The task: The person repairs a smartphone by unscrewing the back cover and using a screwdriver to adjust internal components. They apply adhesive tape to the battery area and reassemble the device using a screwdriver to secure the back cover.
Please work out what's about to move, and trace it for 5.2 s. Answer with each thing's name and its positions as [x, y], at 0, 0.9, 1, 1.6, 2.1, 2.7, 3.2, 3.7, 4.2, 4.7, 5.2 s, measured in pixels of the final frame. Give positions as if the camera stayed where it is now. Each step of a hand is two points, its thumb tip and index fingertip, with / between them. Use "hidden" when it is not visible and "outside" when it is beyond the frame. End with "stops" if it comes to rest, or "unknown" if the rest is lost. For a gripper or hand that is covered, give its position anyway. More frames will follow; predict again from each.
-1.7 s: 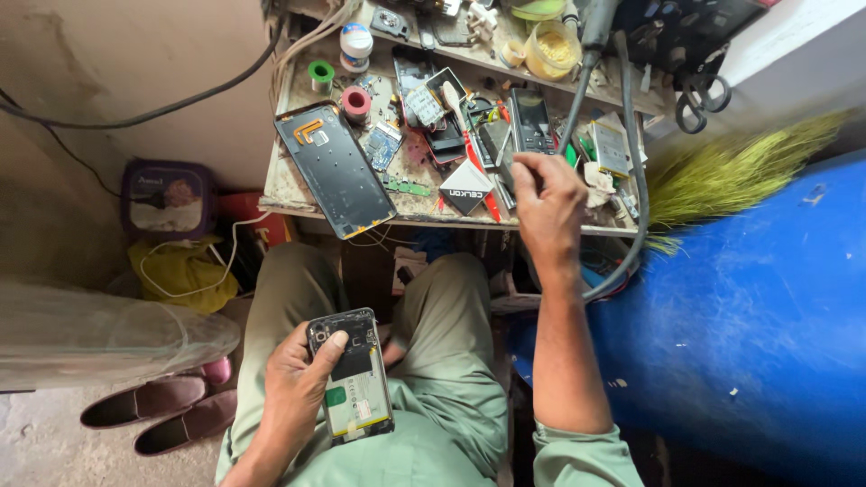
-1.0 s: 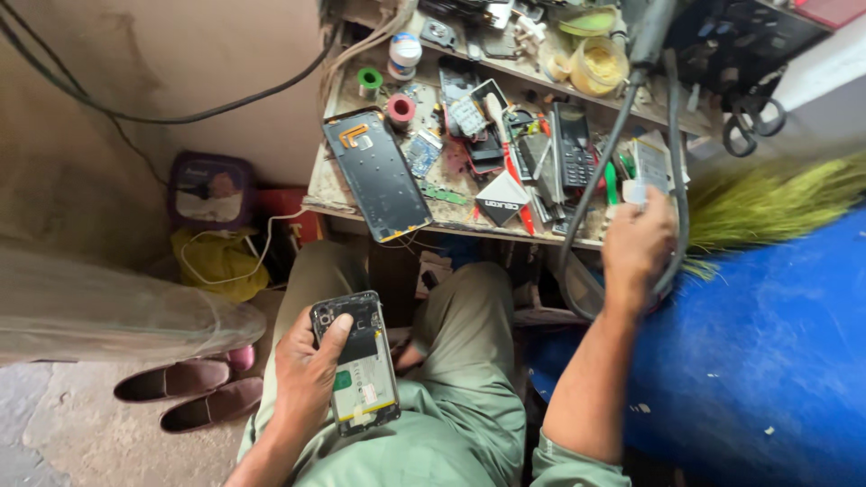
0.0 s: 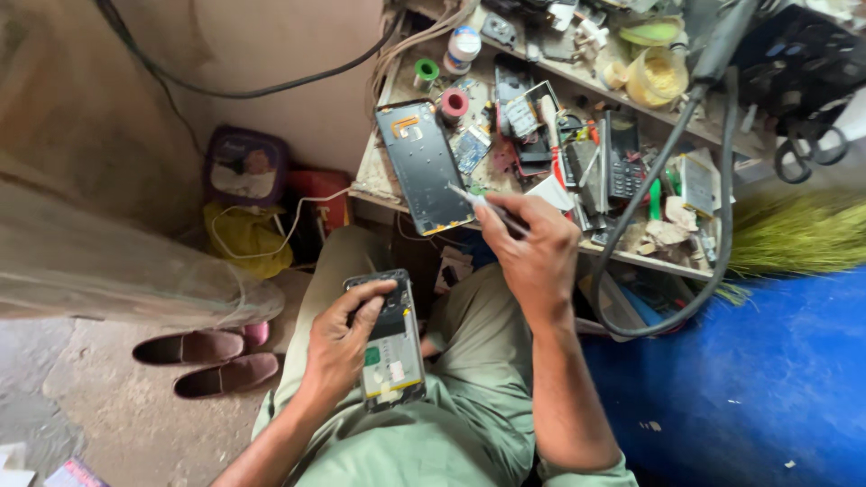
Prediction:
small silver precision screwdriver: [492, 210] [443, 318] [443, 320] [446, 338] [443, 340] [439, 338] [430, 337] [427, 334] stops
left hand: [380, 301]/[389, 289] [391, 308]/[396, 301] [391, 310]/[395, 302] [381, 320]/[382, 300] [383, 324]/[384, 303] [383, 328]/[386, 306] [384, 337]/[390, 310] [384, 336]/[388, 307] stops
right hand: [481, 212]/[489, 201] [439, 320]/[437, 306] [438, 327]/[440, 309] [437, 340]/[441, 323] [432, 342]/[437, 326] [427, 339]/[430, 325] [418, 340]/[426, 324] [414, 333]/[420, 320] [414, 335]/[422, 310] [413, 335]/[422, 301] [408, 339]/[422, 316]

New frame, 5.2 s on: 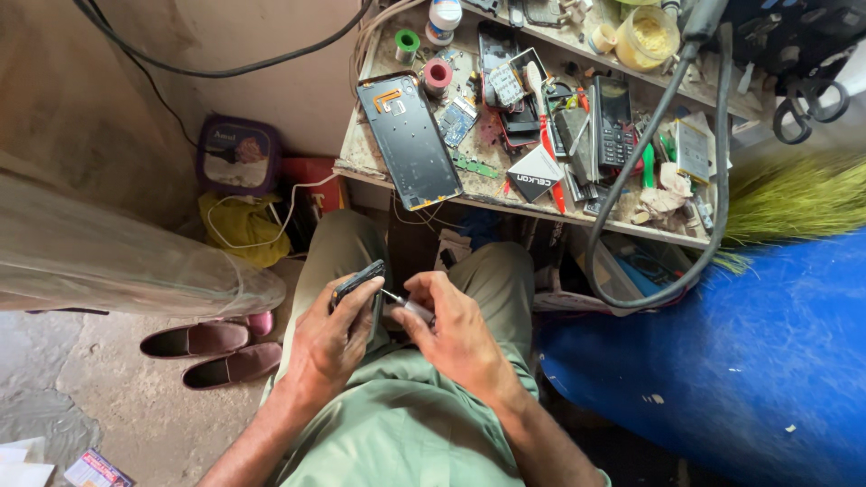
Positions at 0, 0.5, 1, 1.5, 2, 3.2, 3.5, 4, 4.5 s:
smartphone with back cover removed: [365, 304] [364, 349] [367, 333] [379, 322] [373, 326] [372, 339] [370, 335] [362, 317] [363, 316]
small silver precision screwdriver: [413, 307] [483, 165] [467, 156] [423, 298] [424, 305] [392, 337] [390, 338] [384, 336] [379, 335]
left hand: [370, 306]/[374, 277] [363, 311]/[369, 295] [357, 310]/[367, 300] [374, 297]/[382, 285] [375, 304]/[378, 293] [374, 320]/[315, 255] [372, 318]/[315, 257] [371, 326]/[314, 260] [369, 328]/[312, 263]
right hand: [397, 314]/[410, 290] [468, 171]/[480, 154] [457, 160]/[466, 145] [425, 299]/[416, 289] [417, 313]/[412, 300] [386, 344]/[379, 322] [381, 344]/[375, 324] [376, 343]/[379, 320] [372, 340]/[379, 316]

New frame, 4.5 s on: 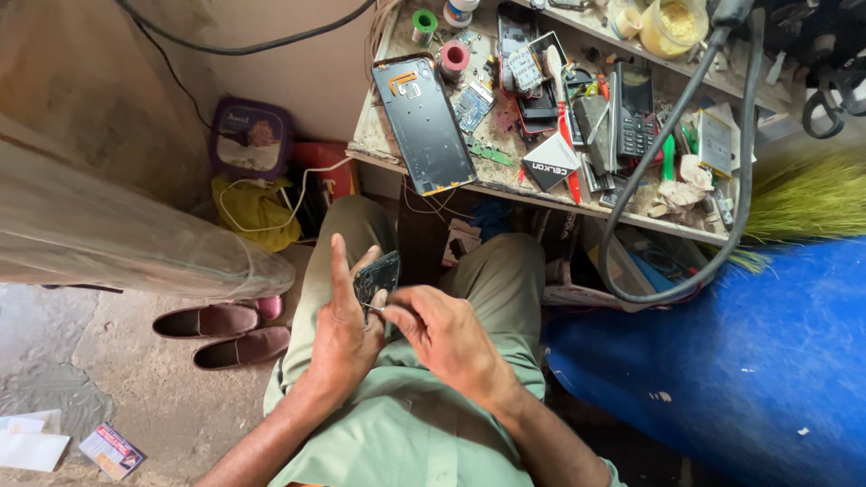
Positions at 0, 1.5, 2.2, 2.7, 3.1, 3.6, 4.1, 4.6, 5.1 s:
smartphone with back cover removed: [376, 295] [373, 285] [380, 325] [385, 328] [385, 323] [378, 314] [384, 310] [388, 318] [386, 321]
small silver precision screwdriver: [392, 314] [395, 310] [439, 262] [434, 269] [476, 158] [465, 133] [441, 250] [429, 280] [436, 285]
left hand: [382, 308]/[328, 240] [375, 297]/[327, 235] [376, 278]/[381, 273] [384, 283]/[388, 281] [377, 275]/[374, 262] [369, 271]/[377, 258] [377, 265]/[383, 254] [379, 268]/[388, 266] [383, 271]/[391, 268]
right hand: [385, 319]/[392, 295] [381, 314]/[391, 289] [429, 274]/[423, 256] [411, 281]/[406, 270] [465, 169]/[476, 142] [455, 133]/[468, 123] [432, 254]/[439, 234] [417, 290]/[422, 272] [421, 292]/[421, 273]

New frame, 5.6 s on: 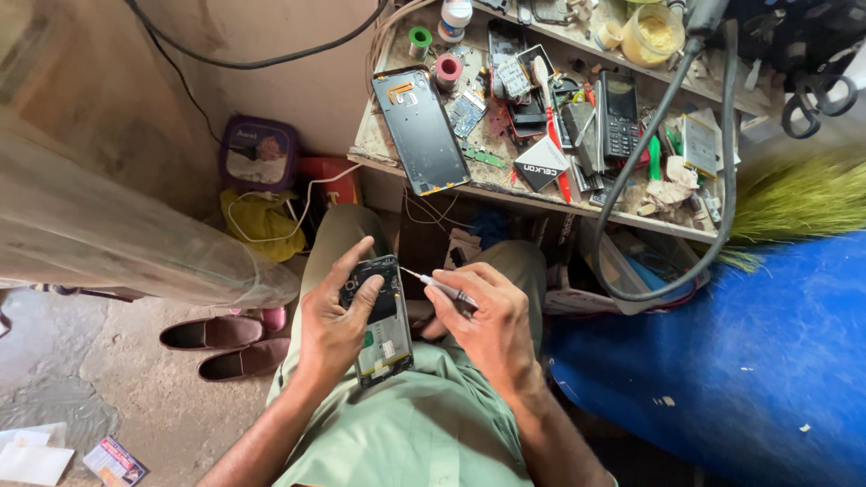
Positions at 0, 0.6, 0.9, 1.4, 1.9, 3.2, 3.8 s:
smartphone with back cover removed: [377, 319] [385, 332] [396, 343] [426, 362] [431, 362] [420, 354] [430, 358]
small silver precision screwdriver: [442, 287] [436, 307] [447, 328] [482, 354] [493, 328] [497, 305] [512, 311]
left hand: [380, 280]/[368, 241] [388, 306]/[380, 266] [399, 326]/[393, 290] [433, 347]/[426, 303] [436, 325]/[406, 281] [430, 305]/[380, 239] [432, 308]/[380, 247]
right hand: [432, 291]/[436, 274] [423, 317]/[436, 289] [435, 334]/[443, 316] [468, 354]/[484, 340] [475, 336]/[498, 312] [481, 298]/[521, 288] [486, 320]/[520, 296]

